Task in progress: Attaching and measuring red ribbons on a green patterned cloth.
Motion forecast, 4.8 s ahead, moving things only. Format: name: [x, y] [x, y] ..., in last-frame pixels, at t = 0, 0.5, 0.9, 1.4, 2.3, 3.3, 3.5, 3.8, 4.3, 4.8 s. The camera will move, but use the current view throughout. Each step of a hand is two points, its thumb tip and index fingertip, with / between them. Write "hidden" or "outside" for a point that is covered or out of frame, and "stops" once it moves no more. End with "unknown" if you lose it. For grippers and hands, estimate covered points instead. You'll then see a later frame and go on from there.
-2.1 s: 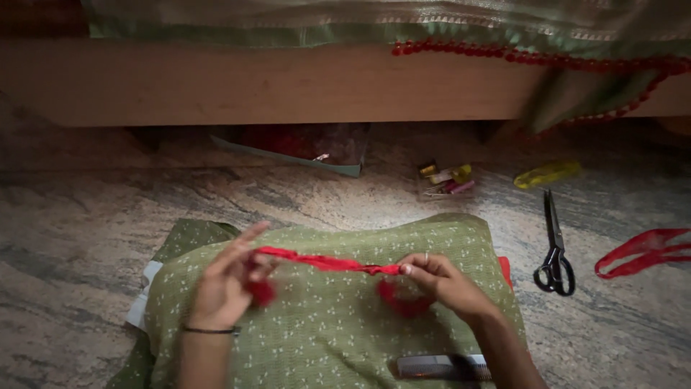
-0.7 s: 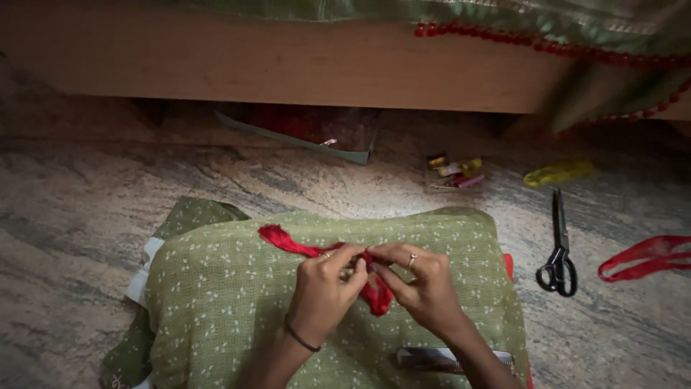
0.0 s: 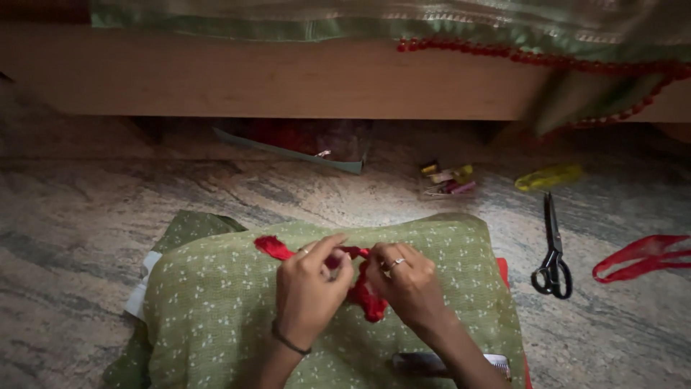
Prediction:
red ribbon of silky threads: [351, 254] [364, 273] [354, 276] [354, 258] [360, 252] [371, 241] [349, 261] [312, 254] [323, 255] [357, 262]
left hand: [348, 261]/[347, 242] [362, 281]/[359, 275] [354, 275]/[351, 267] [348, 263]/[352, 256] [350, 246]/[354, 245] [322, 250]/[335, 243] [255, 262]/[268, 241] [166, 242]/[168, 240] [385, 262]/[391, 251] [389, 275]/[390, 254]
right hand: [373, 260]/[377, 253] [371, 273]/[367, 271] [361, 283]/[354, 267] [373, 261]/[366, 253] [373, 275]/[369, 275] [414, 239]/[405, 243] [435, 253]/[428, 237] [433, 250]/[425, 248] [408, 259]/[394, 238] [399, 260]/[399, 254]

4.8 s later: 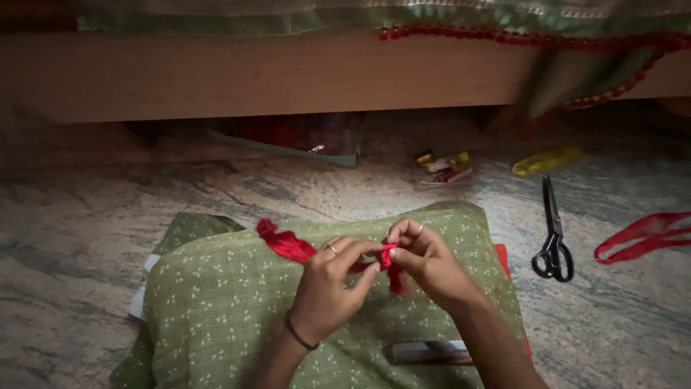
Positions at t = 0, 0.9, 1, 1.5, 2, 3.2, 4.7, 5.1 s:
red ribbon of silky threads: [345, 257] [338, 255] [337, 255] [335, 250] [346, 248] [355, 233] [371, 214] [341, 203]
left hand: [377, 268]/[377, 247] [354, 255]/[349, 247] [355, 257]/[351, 250] [351, 247]/[343, 242] [358, 243]/[353, 245] [338, 227]/[346, 226] [325, 207]/[327, 213] [277, 180]/[276, 184]
right hand: [389, 252]/[389, 246] [362, 259]/[370, 251] [363, 260]/[371, 254] [361, 249]/[358, 237] [373, 241]/[370, 239] [384, 238]/[377, 231] [475, 212]/[464, 217] [509, 212]/[504, 211]

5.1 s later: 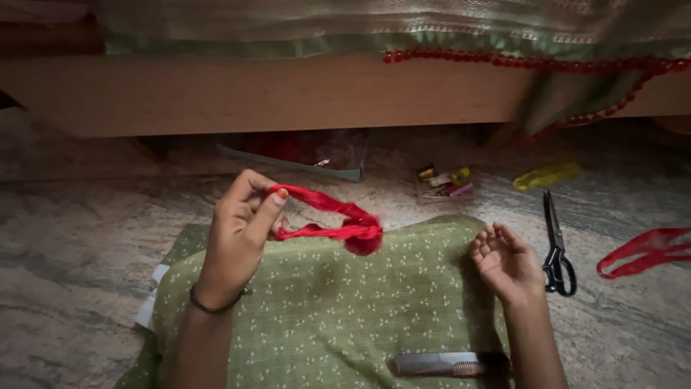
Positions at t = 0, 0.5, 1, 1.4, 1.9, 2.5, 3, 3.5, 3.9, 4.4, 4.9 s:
red ribbon of silky threads: [340, 216] [278, 220] [272, 222] [231, 235] [318, 223] [336, 210] [350, 217] [269, 220] [304, 215] [304, 239] [476, 255]
left hand: [282, 194]/[280, 198] [221, 178]/[221, 182] [223, 184]/[221, 188] [164, 183]/[167, 183] [305, 194]/[308, 193] [310, 192]/[314, 192] [246, 175]/[248, 174] [249, 192]/[253, 195] [279, 180]/[276, 178] [253, 207]/[251, 209] [393, 234]/[391, 230]
right hand: [506, 228]/[501, 227] [466, 274]/[459, 283] [424, 338]/[405, 257] [445, 354]/[426, 244] [350, 245]/[350, 212] [350, 232]/[333, 205] [471, 281]/[451, 276] [461, 234]/[460, 227] [321, 226]/[315, 187] [345, 287]/[344, 289] [571, 278]/[568, 283]

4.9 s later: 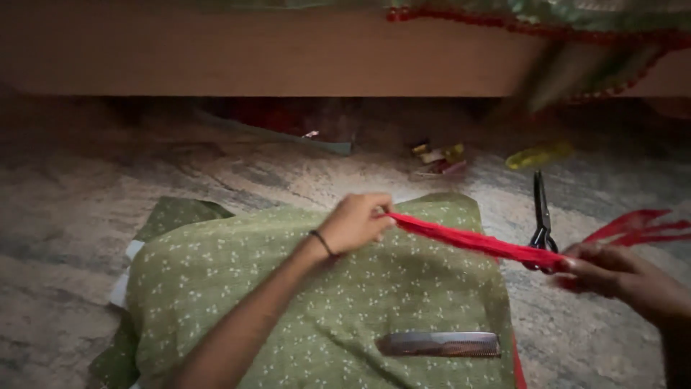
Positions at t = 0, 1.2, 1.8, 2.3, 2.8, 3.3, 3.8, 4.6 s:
red ribbon of silky threads: [475, 241] [504, 247] [513, 242] [445, 256] [437, 310] [432, 309] [434, 317] [438, 326]
left hand: [392, 219]/[390, 214] [450, 282]/[439, 245] [430, 232]/[421, 234] [372, 225]/[373, 218] [412, 287]/[427, 285] [407, 225]/[432, 210] [474, 279]/[476, 278] [467, 281]/[454, 269]
right hand: [567, 264]/[562, 269] [559, 248]/[548, 262] [585, 253]/[576, 269] [508, 288]/[504, 305] [482, 345]/[481, 364] [483, 351]/[481, 368] [483, 359]/[483, 378] [480, 371]/[478, 388]

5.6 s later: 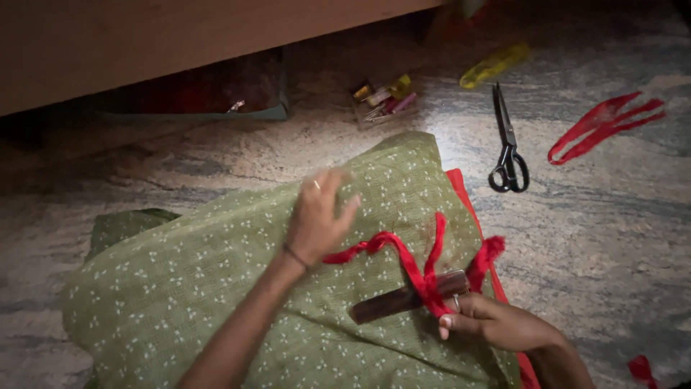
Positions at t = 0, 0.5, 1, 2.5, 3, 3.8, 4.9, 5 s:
red ribbon of silky threads: [405, 257] [404, 276] [369, 302] [291, 271] [301, 278] [269, 244] [286, 230] [288, 229]
crinkled red ribbon of silky threads: hidden hidden [439, 263] hidden [609, 295] [573, 300] stops
comb: [408, 297] [408, 297] [408, 297] [408, 297] [408, 297] [408, 297] [432, 264] [450, 228]
left hand: [360, 200]/[353, 179] [329, 256]/[331, 259] [271, 293]/[274, 285] [131, 241]/[131, 243] [153, 250]/[148, 234] [100, 205]/[95, 203] [151, 258]/[141, 252] [149, 259]/[140, 253]
right hand: [445, 319]/[447, 338] [458, 301]/[451, 319] [447, 286]/[440, 307] unknown

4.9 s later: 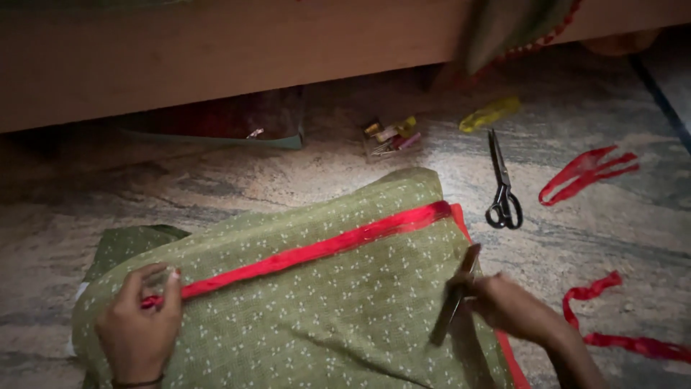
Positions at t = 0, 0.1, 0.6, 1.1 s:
red ribbon of silky threads: [308, 253] [309, 252] [329, 247] [323, 253]
comb: [455, 294] [474, 259] [435, 217] [471, 199]
left hand: [175, 275]/[165, 268] [173, 276]/[163, 269] [190, 299]/[191, 286] [191, 299]/[193, 288]
right hand: [467, 299]/[455, 282] [469, 261]/[472, 263] [429, 228]/[432, 219] [468, 225]/[468, 226]

